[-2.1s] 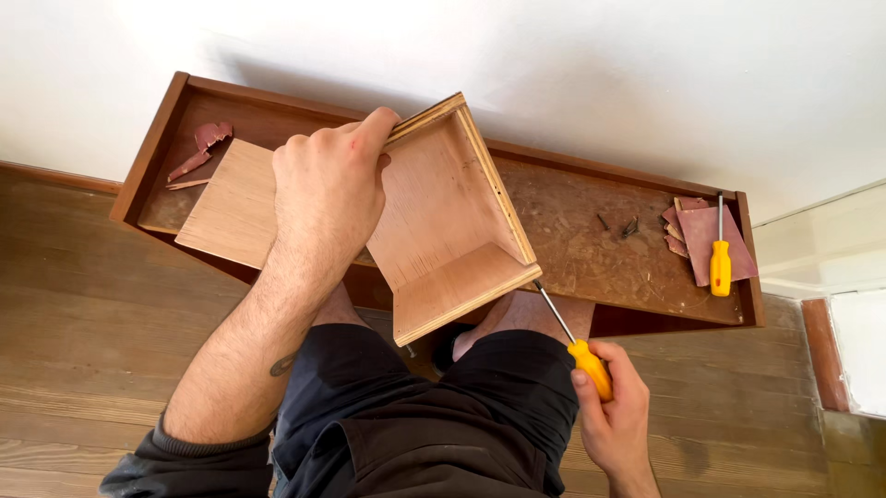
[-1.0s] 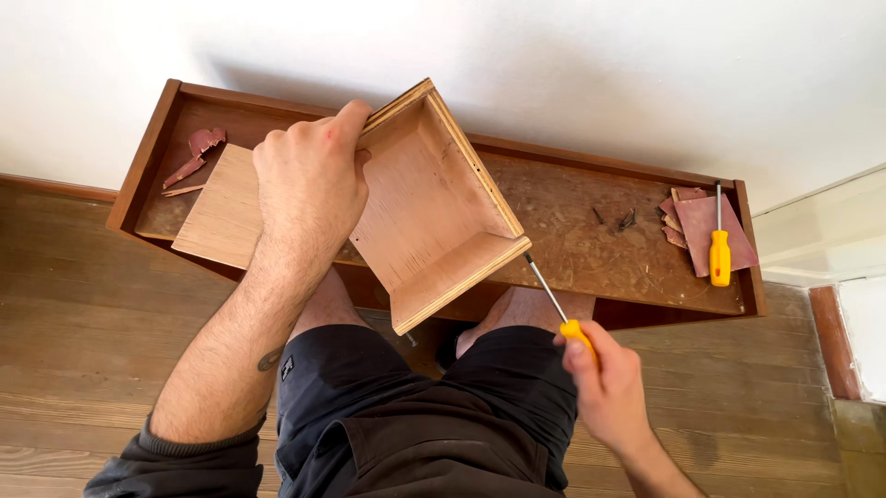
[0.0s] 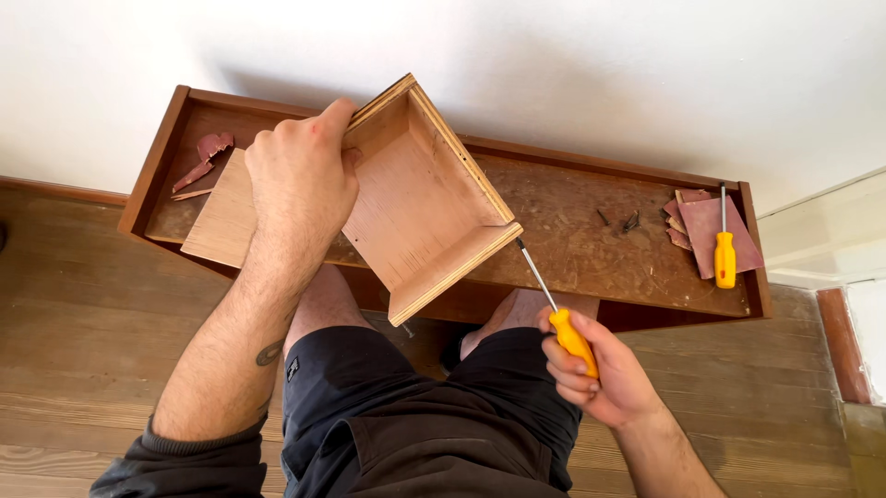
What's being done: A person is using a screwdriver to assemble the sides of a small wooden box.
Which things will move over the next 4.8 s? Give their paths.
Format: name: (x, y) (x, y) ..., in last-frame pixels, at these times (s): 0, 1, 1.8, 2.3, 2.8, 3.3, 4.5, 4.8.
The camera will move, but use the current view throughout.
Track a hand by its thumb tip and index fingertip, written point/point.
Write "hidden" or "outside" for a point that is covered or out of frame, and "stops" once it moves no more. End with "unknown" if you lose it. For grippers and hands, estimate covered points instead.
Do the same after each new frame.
small plywood box: (413, 201) (422, 212) (427, 232) (465, 200) (451, 220) (447, 227) (445, 184) (469, 176)
yellow-handled screwdriver: (558, 315) (562, 324) (552, 331) (592, 325) (555, 331) (556, 335) (587, 314) (555, 285)
left hand: (344, 157)/(334, 145) (338, 167)/(339, 160) (342, 181)/(373, 142) (337, 232)/(347, 189) (355, 233)/(341, 222) (355, 237)/(336, 231) (387, 150)/(395, 135) (351, 119)/(367, 98)
right hand: (569, 314)/(546, 334) (565, 327)/(546, 351) (540, 363)/(531, 357) (525, 349)/(557, 343) (497, 346)/(528, 348) (497, 348)/(530, 353) (544, 312)/(545, 306) (522, 288)/(525, 261)

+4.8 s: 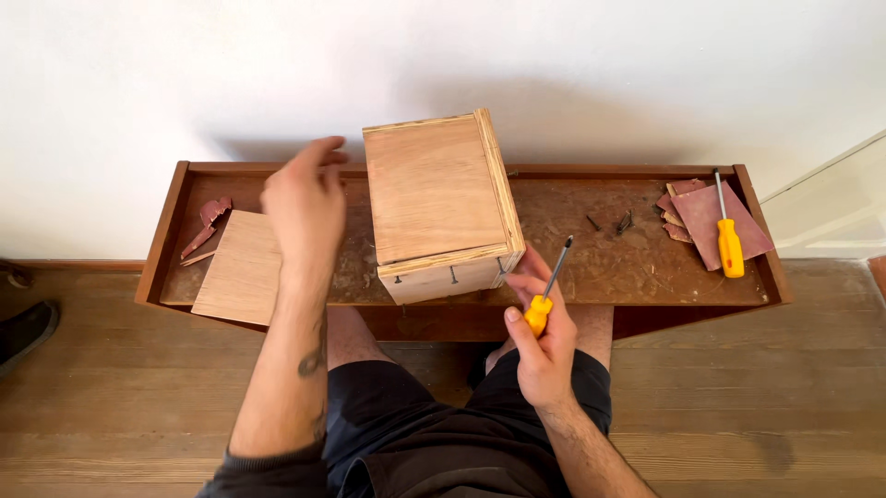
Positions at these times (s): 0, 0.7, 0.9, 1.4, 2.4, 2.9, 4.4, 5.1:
small plywood box: (443, 205) (426, 211) (416, 220) (409, 220) (404, 208) (400, 212) (365, 222) (365, 222)
yellow-handled screwdriver: (543, 299) (480, 350) (454, 359) (449, 357) (549, 313) (551, 316) (560, 295) (527, 307)
left hand: (329, 168)/(341, 146) (338, 213)/(342, 161) (329, 206)/(344, 159) (333, 214)/(349, 178) (454, 269)/(464, 173) (451, 267)/(466, 178) (529, 338)/(529, 340) (522, 292)/(529, 284)
right hand: (510, 306)/(511, 279) (452, 361)/(440, 352) (429, 371)/(416, 355) (425, 370)/(413, 346) (551, 332)/(548, 295) (560, 321)/(552, 297) (568, 314)/(571, 292) (558, 350)/(563, 328)

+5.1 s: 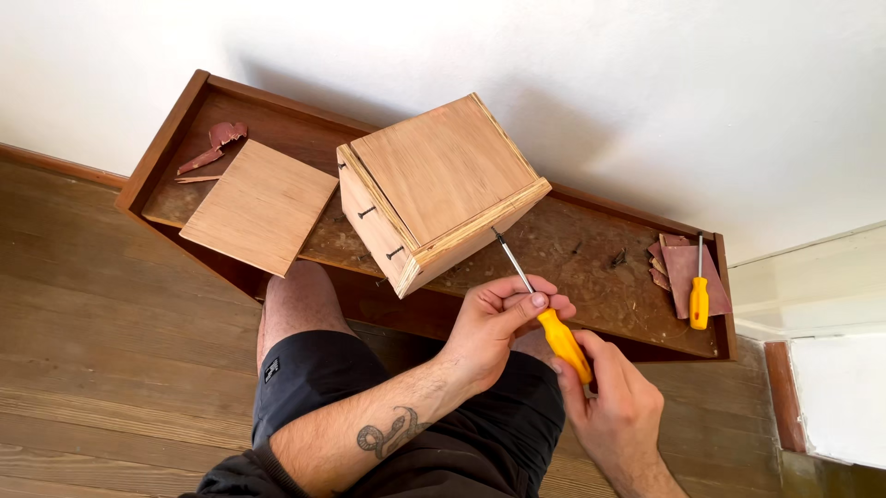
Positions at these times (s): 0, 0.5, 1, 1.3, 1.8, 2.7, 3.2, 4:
small plywood box: (438, 191) (438, 191) (438, 191) (428, 186) (427, 187) stops
left hand: (544, 298)/(552, 291) (543, 327)/(562, 305) (449, 266)/(438, 161) (426, 257)/(455, 180) (423, 258)/(454, 182) stops
right hand: (565, 358)/(573, 339) (577, 339)/(533, 352) (548, 345)/(556, 318) (563, 333)/(538, 322) (548, 331)/(559, 306) (545, 306)/(530, 341) (546, 311)/(550, 303) (540, 309)/(548, 312)

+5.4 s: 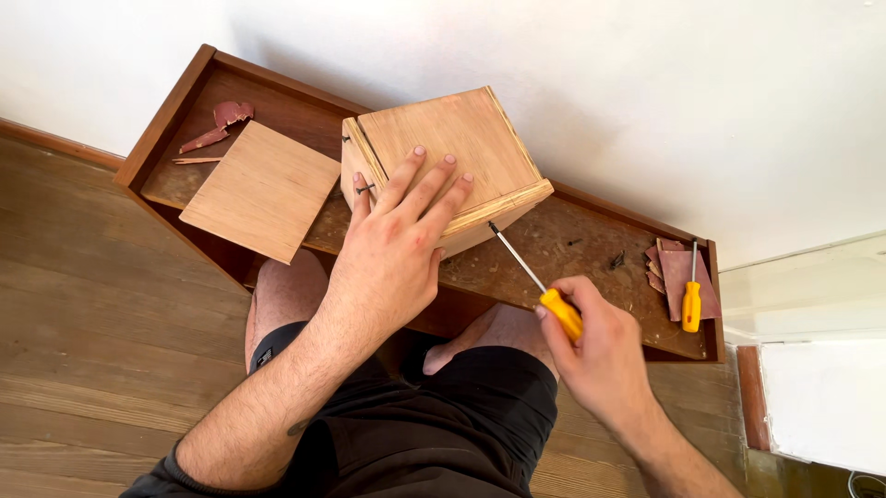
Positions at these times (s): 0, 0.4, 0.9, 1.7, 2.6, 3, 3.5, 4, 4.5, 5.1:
yellow-handled screwdriver: (547, 293) (533, 302) (557, 291) (551, 291) (526, 305) (523, 307) (521, 299) (515, 305) (520, 299) (523, 297)
left hand: (425, 250)/(468, 178) (429, 251)/(471, 178) (423, 247)/(469, 179) (426, 250)/(470, 181) (494, 299)/(503, 309) (516, 270)/(528, 295) (510, 267)/(504, 315) (486, 153)/(409, 120) stops
right hand: (541, 309)/(549, 300) (541, 288)/(530, 327) (557, 306)/(567, 280) (547, 305)/(557, 289) (562, 285)/(518, 288) (562, 314)/(545, 311) (525, 336)/(535, 300) (515, 333)/(532, 293) (538, 306)/(505, 313) (534, 303)/(520, 334)

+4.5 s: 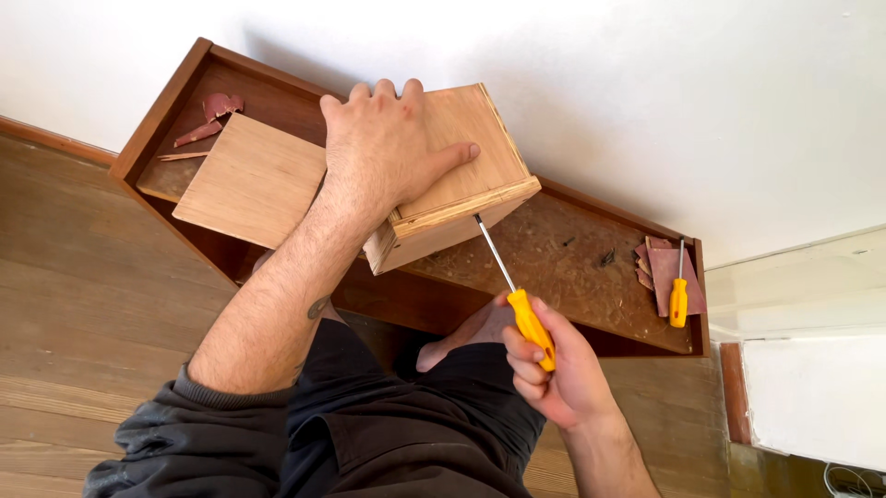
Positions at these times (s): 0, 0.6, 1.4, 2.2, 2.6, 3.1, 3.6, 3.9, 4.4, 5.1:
small plywood box: (438, 177) (438, 176) (437, 178) (434, 175) (480, 202) (435, 189) (451, 185) (448, 186) (441, 185) (440, 185)
yellow-handled screwdriver: (515, 293) (518, 291) (514, 293) (535, 372) (510, 360) (514, 359) (530, 362) (598, 346) (563, 307) (569, 304)
left hand: (479, 147)/(407, 116) (479, 150)/(407, 119) (480, 151)/(407, 121) (334, 133)/(378, 127) (462, 217)/(456, 209) (510, 236)/(508, 216) (553, 265)/(553, 160) (521, 241)/(545, 186) (516, 244)/(543, 197) (514, 242)/(543, 195)
right hand: (532, 300)/(500, 307) (529, 297)/(515, 327) (516, 288)/(515, 331) (522, 378)/(515, 385) (496, 365)/(493, 370) (506, 370)/(495, 367) (532, 374)/(521, 362) (595, 366)/(586, 342) (559, 325)/(558, 305) (578, 327)/(572, 300)

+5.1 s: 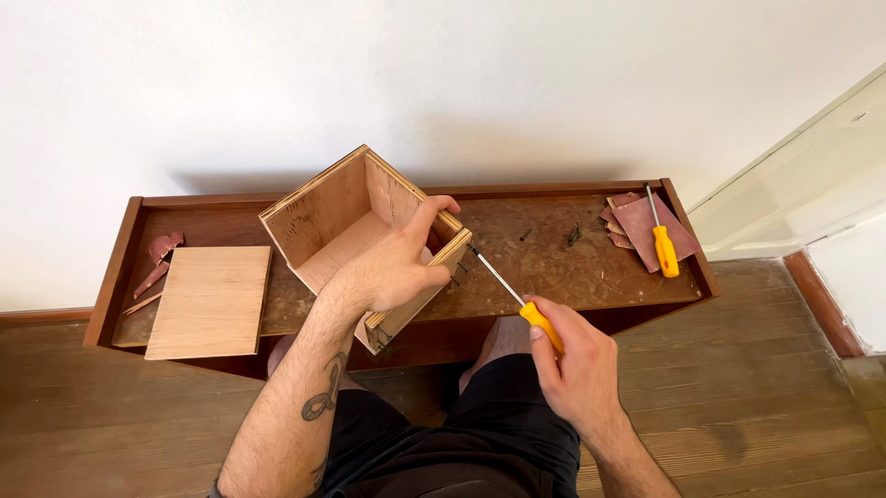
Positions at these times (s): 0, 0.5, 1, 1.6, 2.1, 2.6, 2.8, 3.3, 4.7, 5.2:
yellow-handled screwdriver: (526, 307) (531, 299) (533, 290) (524, 294) (528, 288) (538, 277) (523, 291) (533, 280) (532, 269) (535, 268)
left hand: (439, 275)/(457, 218) (442, 275)/(456, 220) (442, 275)/(457, 215) (441, 272)/(456, 212) (442, 272)/(457, 207) (444, 274)/(457, 204) (443, 272)/(455, 204) (446, 273)/(456, 202) (432, 190)/(346, 172) (434, 193)/(346, 171)
right hand: (541, 327)/(529, 301) (532, 309)/(537, 283) (537, 317)/(531, 294) (530, 279)/(538, 315) (536, 282)/(525, 312) (540, 292)/(546, 271) (528, 280)/(516, 312) (533, 295)/(536, 271) (535, 261)/(524, 272) (530, 280)/(554, 282)

